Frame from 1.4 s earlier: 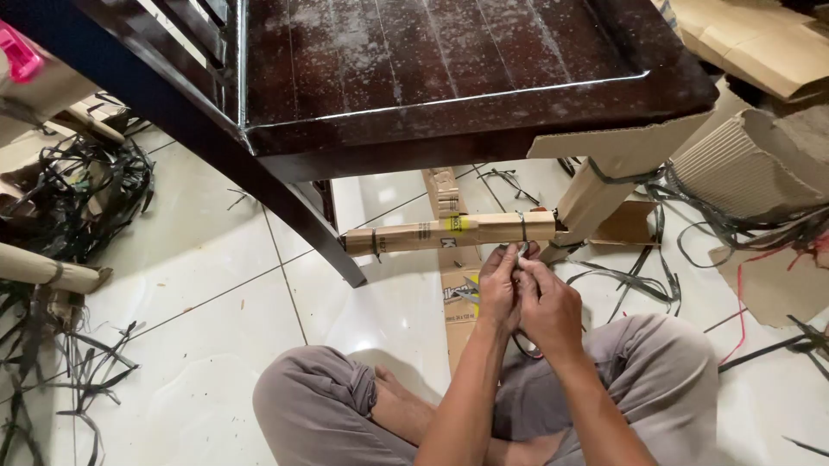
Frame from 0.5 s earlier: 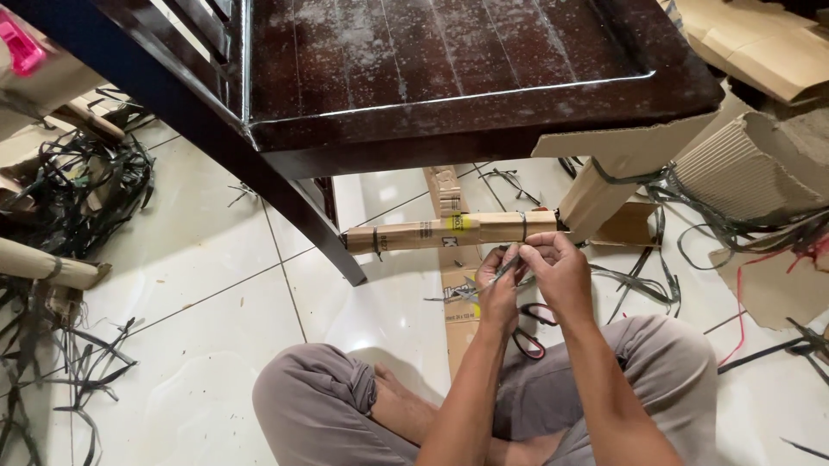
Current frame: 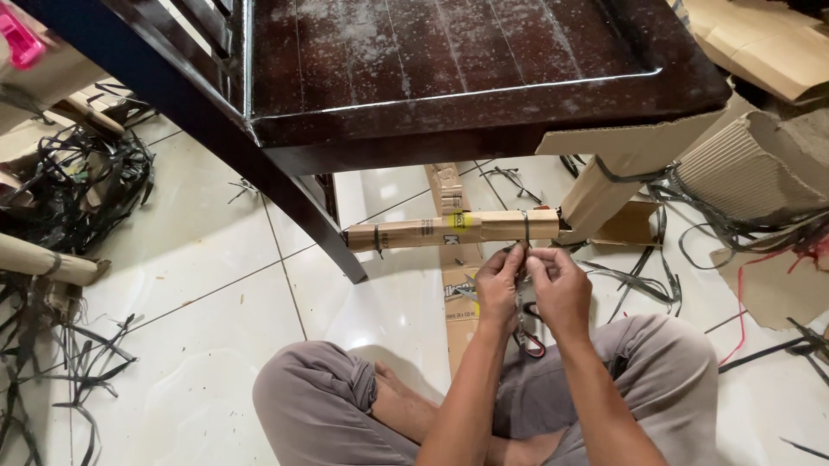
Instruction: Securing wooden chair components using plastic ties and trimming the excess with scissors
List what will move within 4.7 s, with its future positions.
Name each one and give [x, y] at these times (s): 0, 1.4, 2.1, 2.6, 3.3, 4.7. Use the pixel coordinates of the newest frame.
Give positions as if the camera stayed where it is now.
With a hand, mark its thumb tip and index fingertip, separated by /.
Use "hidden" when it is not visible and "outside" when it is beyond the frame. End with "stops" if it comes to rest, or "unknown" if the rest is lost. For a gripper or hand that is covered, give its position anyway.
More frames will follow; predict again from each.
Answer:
right hand: [531, 261]/[531, 254] [532, 247]/[529, 231] [530, 264]/[524, 259] [529, 271]/[525, 270] [515, 254]/[522, 252] [521, 249]/[525, 248]

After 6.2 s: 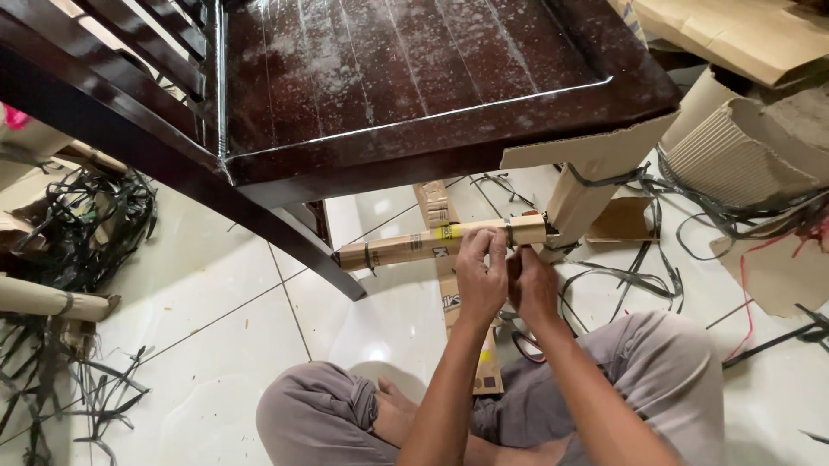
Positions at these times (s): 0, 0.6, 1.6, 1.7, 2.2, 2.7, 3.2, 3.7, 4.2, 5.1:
left hand: [498, 229]/[503, 249] [494, 220]/[509, 242] [480, 193]/[491, 217] [487, 194]/[499, 223] [533, 214]/[534, 225] [524, 194]/[526, 221] [522, 183]/[516, 206] [511, 238]/[527, 230] [513, 245]/[496, 223] [514, 249]/[522, 216]
right hand: [507, 271]/[516, 261] [514, 268]/[512, 259] [518, 270]/[513, 275] [519, 270]/[511, 272] [528, 276]/[516, 262] [531, 251]/[519, 262] [527, 250]/[519, 263] [532, 254]/[521, 269] [520, 259]/[526, 261] [519, 257]/[517, 254]

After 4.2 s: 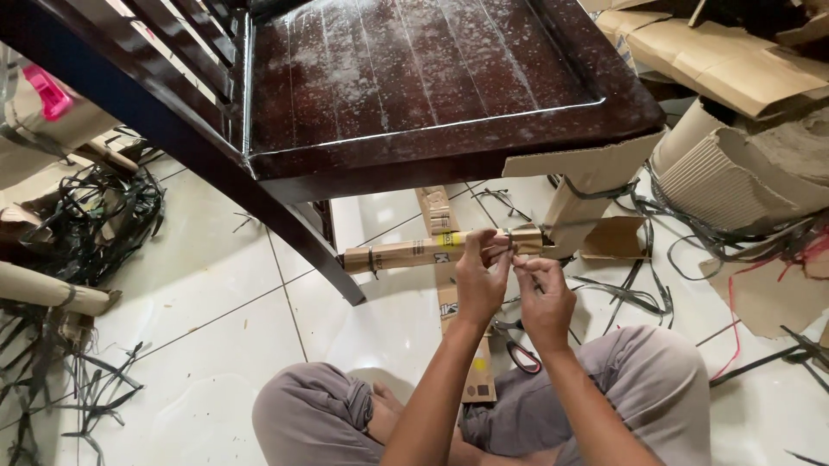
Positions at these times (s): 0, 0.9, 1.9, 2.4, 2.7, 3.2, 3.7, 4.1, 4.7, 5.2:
black plastic tie strip: [512, 254] [512, 255] [510, 256] [508, 263] [511, 262] [512, 262] [510, 261] [513, 264] [518, 269] [517, 271]
left hand: [511, 253]/[496, 231] [512, 256]/[521, 225] [507, 255]/[502, 229] [501, 261]/[488, 246] [510, 265]/[506, 261] [510, 263]/[506, 264] [504, 253]/[502, 257] [503, 246]/[501, 254] [520, 252]/[514, 250] [519, 240]/[511, 238]
right hand: [517, 267]/[522, 268] [517, 264]/[514, 261] [516, 264]/[515, 261] [514, 265]/[511, 263] [517, 268]/[509, 265] [517, 267]/[511, 267] [519, 271]/[520, 270] [523, 278]/[524, 277] [523, 289]/[518, 278] [527, 291]/[517, 292]

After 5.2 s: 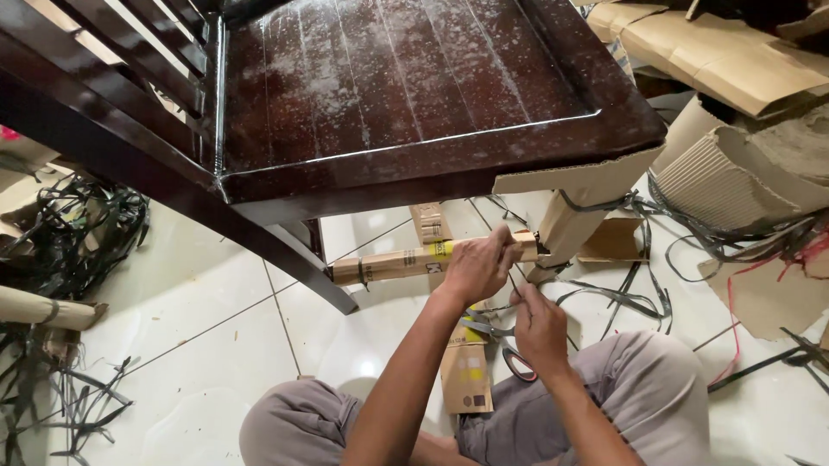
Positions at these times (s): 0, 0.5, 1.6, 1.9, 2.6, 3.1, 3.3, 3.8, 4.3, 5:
black plastic tie strip: [513, 281] [514, 285] [511, 290] [511, 289] [509, 283] [514, 300] [514, 302] [499, 320] [487, 307] [489, 303]
left hand: [514, 250]/[506, 248] [513, 251]/[506, 252] [506, 264]/[509, 261] [500, 259]/[506, 261] [512, 287]/[513, 291] [512, 268]/[515, 276] [513, 268]/[515, 272] [503, 281]/[507, 285] [491, 284]/[495, 287] [491, 288]/[497, 287]
right hand: [524, 301]/[514, 301] [528, 315]/[515, 309] [520, 315]/[510, 322] [521, 315]/[511, 320] [521, 334]/[511, 318] [523, 327]/[515, 329] [523, 331]/[514, 327] [505, 359]/[504, 370] [521, 347]/[517, 333] [517, 357]/[510, 332]

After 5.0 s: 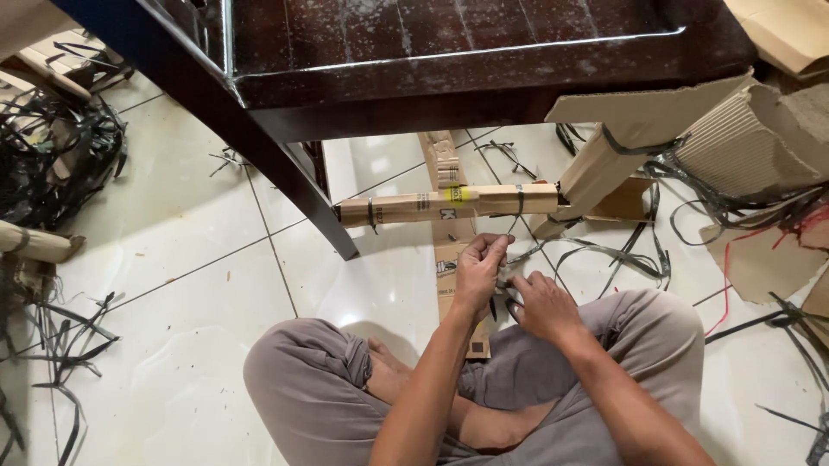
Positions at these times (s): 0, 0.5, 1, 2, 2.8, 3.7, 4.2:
black plastic tie strip: [503, 252] [495, 240] [500, 242] [500, 273] [498, 296] [444, 299] [444, 303]
scissors with black and red handles: [508, 287] [539, 276] [560, 272] [536, 238] [550, 239] [487, 308] [492, 296]
left hand: [505, 237]/[511, 237] [497, 238]/[503, 232] [501, 243]/[508, 236] [509, 246]/[515, 238] [509, 254]/[518, 243] [459, 297]/[446, 294] [462, 304]/[446, 298]
right hand: [519, 309]/[515, 284] [563, 305]/[547, 273] [572, 294]/[559, 276] [556, 261]/[547, 243] [566, 265]/[554, 243] [507, 324]/[492, 308] [506, 294]/[505, 289]

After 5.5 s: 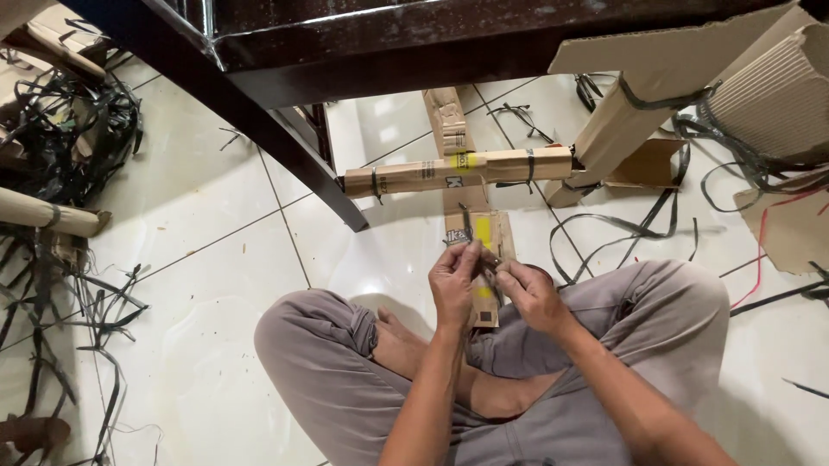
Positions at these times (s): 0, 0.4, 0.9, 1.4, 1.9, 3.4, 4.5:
black plastic tie strip: [477, 251] [436, 274] [494, 256] [485, 258] [462, 235] [445, 225] [433, 210]
left hand: [478, 241]/[479, 244] [386, 229]/[396, 232] [492, 258]/[496, 257] [479, 237]/[477, 242] [444, 183]/[432, 149] [420, 172]/[418, 166] [428, 196]/[426, 193]
right hand: [501, 271]/[494, 283] [486, 292]/[489, 298] [494, 280]/[480, 268] [496, 265]/[490, 265] [463, 231]/[461, 235] [446, 194]/[453, 203] [438, 206]/[434, 202]

